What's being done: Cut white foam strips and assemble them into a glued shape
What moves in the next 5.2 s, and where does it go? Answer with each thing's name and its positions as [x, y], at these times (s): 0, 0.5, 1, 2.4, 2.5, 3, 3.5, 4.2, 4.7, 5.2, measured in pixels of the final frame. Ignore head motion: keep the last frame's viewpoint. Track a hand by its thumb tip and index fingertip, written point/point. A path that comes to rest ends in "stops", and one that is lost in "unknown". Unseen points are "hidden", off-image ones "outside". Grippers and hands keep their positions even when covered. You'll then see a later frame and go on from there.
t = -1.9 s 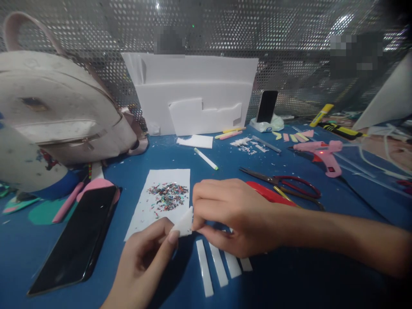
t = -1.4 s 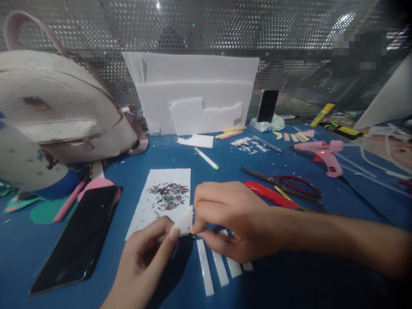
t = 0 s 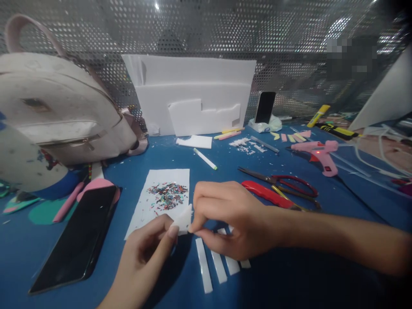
white foam triangle: [183, 221] [183, 221] [183, 221] [186, 223] [186, 223] [186, 223] [185, 223] [196, 245] [199, 252] [194, 235]
tiny sequin: hidden hidden hidden hidden hidden hidden hidden hidden [201, 245] [194, 228]
left hand: [177, 226]/[166, 253] [179, 224]/[168, 252] [179, 225]/[167, 254] [181, 228]/[171, 255] [180, 228]/[171, 255] [180, 227]/[172, 255] [181, 228]/[171, 257] [170, 254]/[180, 248] [160, 272]/[187, 248] [183, 247]/[180, 242]
right hand: [202, 223]/[200, 233] [202, 218]/[200, 225] [202, 220]/[200, 227] [195, 201]/[195, 203] [196, 196]/[200, 201] [198, 209]/[204, 210] [199, 170]/[204, 180] [198, 179]/[206, 186] [208, 283]/[225, 261] [202, 256]/[213, 240]

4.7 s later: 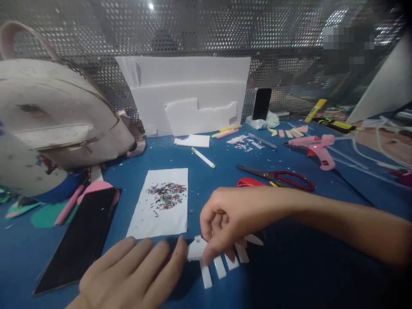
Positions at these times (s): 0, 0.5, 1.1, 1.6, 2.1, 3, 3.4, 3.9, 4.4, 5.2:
white foam triangle: [196, 249] [192, 233] [181, 214] [182, 216] [186, 224] [190, 231] stops
tiny sequin: [198, 241] [191, 226] hidden hidden [184, 218] [185, 226] stops
left hand: [159, 269]/[186, 246] [182, 245]/[179, 239] [172, 219]/[167, 234] [172, 223]/[166, 241] [179, 226]/[172, 246] [183, 232]/[172, 254] stops
right hand: [204, 277]/[222, 256] [199, 252]/[211, 236] [207, 244]/[209, 240] [207, 206]/[205, 209] [192, 217]/[194, 219] [188, 222]/[192, 222] [188, 223]/[192, 223] [187, 224]/[193, 223] [186, 223]/[192, 223] [195, 219]/[203, 222]

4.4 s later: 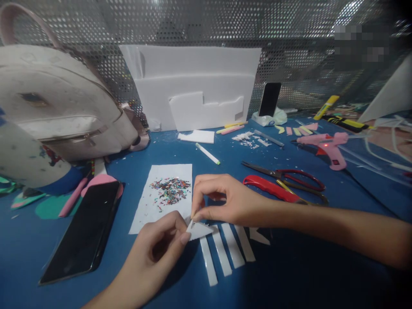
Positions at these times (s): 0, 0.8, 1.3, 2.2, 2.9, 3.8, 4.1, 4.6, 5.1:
white foam triangle: [198, 230] [198, 231] [198, 232] [199, 233] [196, 233] [198, 246] [174, 250] [174, 261] [175, 260]
left hand: [190, 231]/[179, 252] [189, 230]/[178, 251] [189, 231]/[178, 251] [190, 233]/[178, 254] [186, 230]/[177, 250] [199, 256]/[196, 233] [173, 271]/[176, 239] [165, 283]/[177, 247] [172, 276]/[166, 261]
right hand: [193, 220]/[199, 220] [202, 216]/[211, 220] [203, 216]/[211, 220] [203, 215]/[212, 222] [202, 218]/[210, 220] [227, 232]/[226, 237] [258, 165]/[251, 168] [279, 158]/[263, 148] [273, 260]/[264, 223]

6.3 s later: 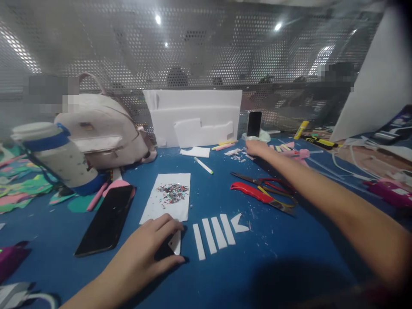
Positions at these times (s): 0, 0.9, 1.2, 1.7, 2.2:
white foam triangle: [176, 243] [177, 235] stops
gray-blue pen: [248, 154] hidden hidden hidden [266, 208]
left hand: [182, 256]/[184, 234] [170, 255]/[183, 259] [181, 265]/[194, 275] [190, 269]/[203, 277] [224, 258]/[241, 253]
right hand: [242, 150]/[243, 145] [215, 172]/[213, 174] [209, 186]/[209, 186] [229, 180]/[212, 167] [250, 193]/[246, 202]

